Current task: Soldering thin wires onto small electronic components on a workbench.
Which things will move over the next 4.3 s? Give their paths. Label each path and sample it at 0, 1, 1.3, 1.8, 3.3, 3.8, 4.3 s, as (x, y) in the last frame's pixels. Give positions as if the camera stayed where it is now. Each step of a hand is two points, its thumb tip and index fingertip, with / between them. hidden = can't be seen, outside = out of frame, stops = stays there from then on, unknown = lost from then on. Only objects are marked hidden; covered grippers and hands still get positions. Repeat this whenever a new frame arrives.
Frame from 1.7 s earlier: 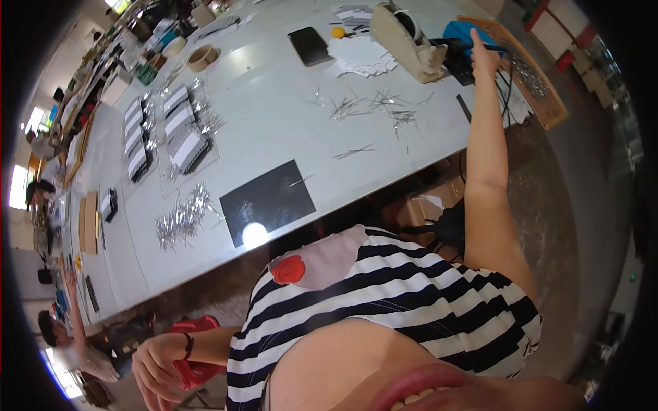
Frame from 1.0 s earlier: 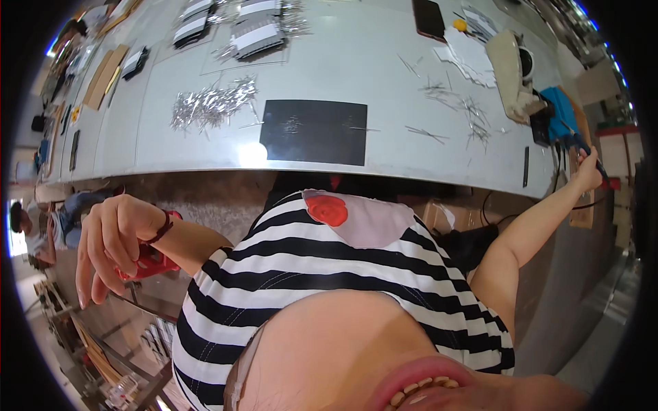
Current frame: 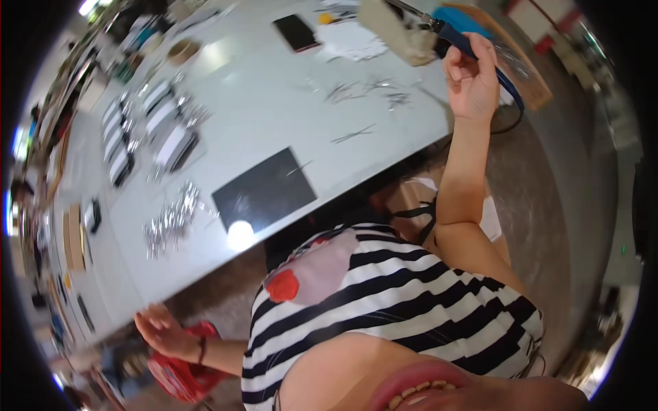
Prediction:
blue-handled soldering iron: (444, 30) (482, 34) (463, 34) (455, 38) hidden hidden hidden
left hand: (140, 326)/(136, 308) (134, 290)/(128, 248) (139, 293)/(133, 257) (154, 304)/(143, 273) (134, 263)/(121, 262) (132, 267)/(119, 265) unknown
right hand: (483, 41)/(471, 37) (481, 26)/(479, 32) (467, 25)/(468, 30) (463, 25)/(468, 39) (88, 205)/(91, 185) (87, 207)/(99, 194) (93, 210)/(103, 200)

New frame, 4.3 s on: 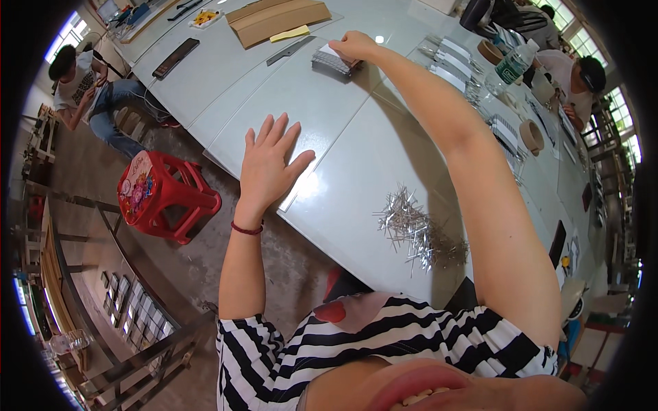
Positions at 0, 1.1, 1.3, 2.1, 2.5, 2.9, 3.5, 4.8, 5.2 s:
stack of gray cell strips with white tape: (334, 61) (311, 87) (305, 91) (280, 126) (266, 144) (257, 160) (244, 184) (234, 202) (229, 198)
right hand: (328, 45)/(343, 55) (301, 58)/(323, 73) (296, 68)/(318, 74) (272, 95)/(296, 95) (258, 111)/(285, 111) (248, 125)/(276, 122) (237, 144)/(267, 133) (230, 166)/(258, 154) (220, 169)/(247, 158)

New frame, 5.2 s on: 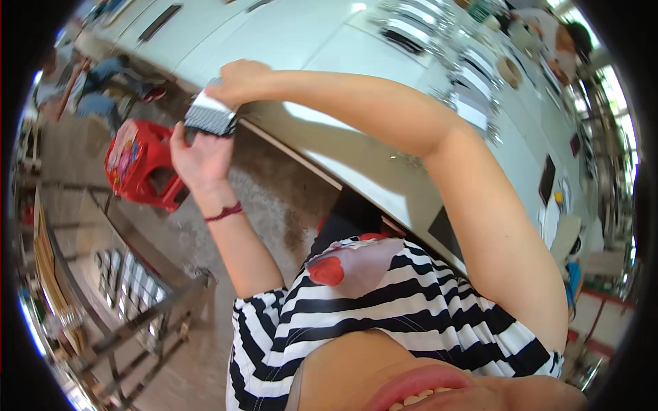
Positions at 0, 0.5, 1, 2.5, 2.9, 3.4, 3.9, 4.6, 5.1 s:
stack of gray cell strips with white tape: (213, 111) (248, 83) (451, 93) (513, 149) (510, 147) (510, 147) (518, 152) stops
left hand: (180, 121)/(202, 102) (207, 86)/(229, 70) (445, 72)/(453, 77) (517, 139)/(517, 147) (516, 137)/(516, 144) (516, 134)/(510, 150) (517, 137)/(518, 147) (528, 208)/(533, 231) unknown
right hand: (205, 95)/(231, 89) (239, 61)/(266, 71) (456, 72)/(455, 86) (514, 134)/(506, 128) (510, 134)/(505, 125) (507, 133)/(504, 124) (522, 121)/(520, 118) (629, 270)/(631, 253) (567, 280)/(570, 273)

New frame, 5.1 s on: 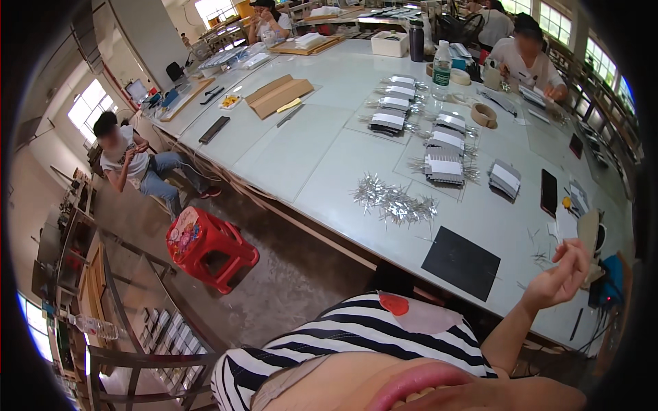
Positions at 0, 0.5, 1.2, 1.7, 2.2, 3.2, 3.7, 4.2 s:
blue-handled soldering iron: (608, 283) (608, 283) (608, 283) (608, 283) (608, 283) (608, 283) (614, 286) (608, 307)
right hand: (570, 255)/(569, 246) (497, 220)/(502, 224) (471, 227)/(475, 231) (466, 225)/(471, 229) (471, 238)/(478, 241) (622, 282)/(614, 294) (625, 291)/(621, 298) unknown

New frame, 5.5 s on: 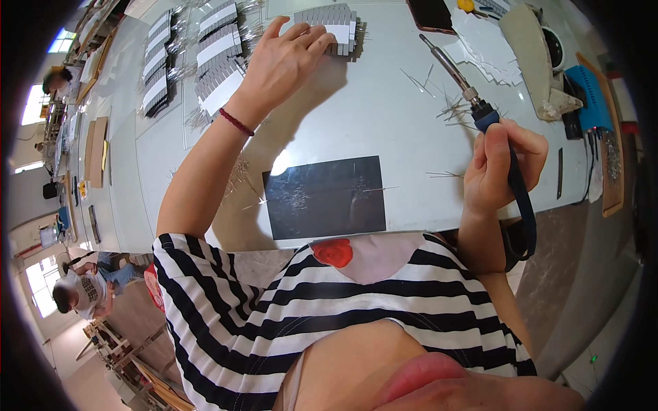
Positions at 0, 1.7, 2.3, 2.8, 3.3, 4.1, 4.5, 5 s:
blue-handled soldering iron: (483, 114) (401, 135) (404, 143) (412, 157) (396, 177) (392, 177) (382, 178) (376, 176)
single gray cell strip with white tape: (328, 29) (298, 178) (304, 177) (310, 179) stops
left hand: (320, 53)/(330, 34) (321, 216)/(315, 184) (328, 217)/(322, 184) (332, 218)/(327, 185) stops
right hand: (490, 124)/(503, 128) (448, 120)/(453, 130) (449, 128)/(455, 137) (452, 145)/(455, 152) (430, 177)/(441, 169) (426, 178)/(437, 169) (418, 184)/(428, 178) (416, 171)/(429, 167)

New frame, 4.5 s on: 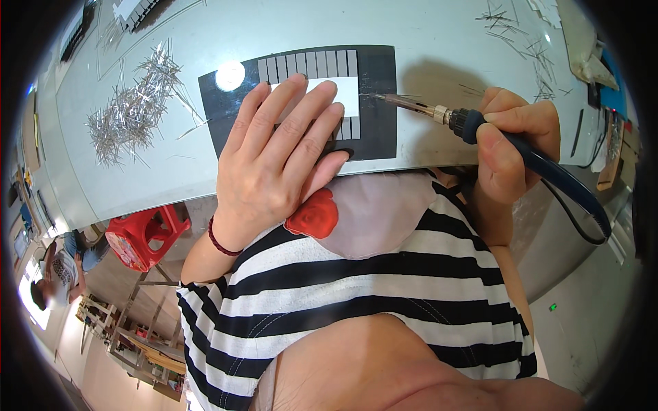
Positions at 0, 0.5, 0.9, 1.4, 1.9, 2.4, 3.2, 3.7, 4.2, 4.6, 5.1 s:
blue-handled soldering iron: (466, 123) (467, 116) (516, 111) (505, 110) (480, 105) (429, 103) (424, 111) (429, 115) (420, 110) (417, 113) (414, 113)
single gray cell strip with white tape: (309, 98) (309, 98) (314, 97) (325, 98) (325, 98) (325, 98) (325, 98) (325, 98) (331, 103) (334, 103) (339, 101)
left hand: (338, 154)/(334, 109) (337, 155)/(333, 110) (336, 153)/(334, 106) (256, 155)/(237, 128) (286, 151)/(255, 113) (285, 152)/(252, 110) (285, 155)/(259, 111) (297, 156)/(267, 110) (284, 156)/(259, 115) (284, 157)/(259, 117) (288, 158)/(264, 119)
right hand: (481, 131)/(501, 129) (489, 116)/(508, 117) (537, 113)/(544, 115) (526, 109)/(529, 108) (510, 109)/(512, 98) (453, 102)/(474, 93) (441, 111)/(462, 98) (458, 111)/(464, 99) (446, 105)/(455, 96) (437, 113)/(454, 98) (431, 116)/(452, 100)

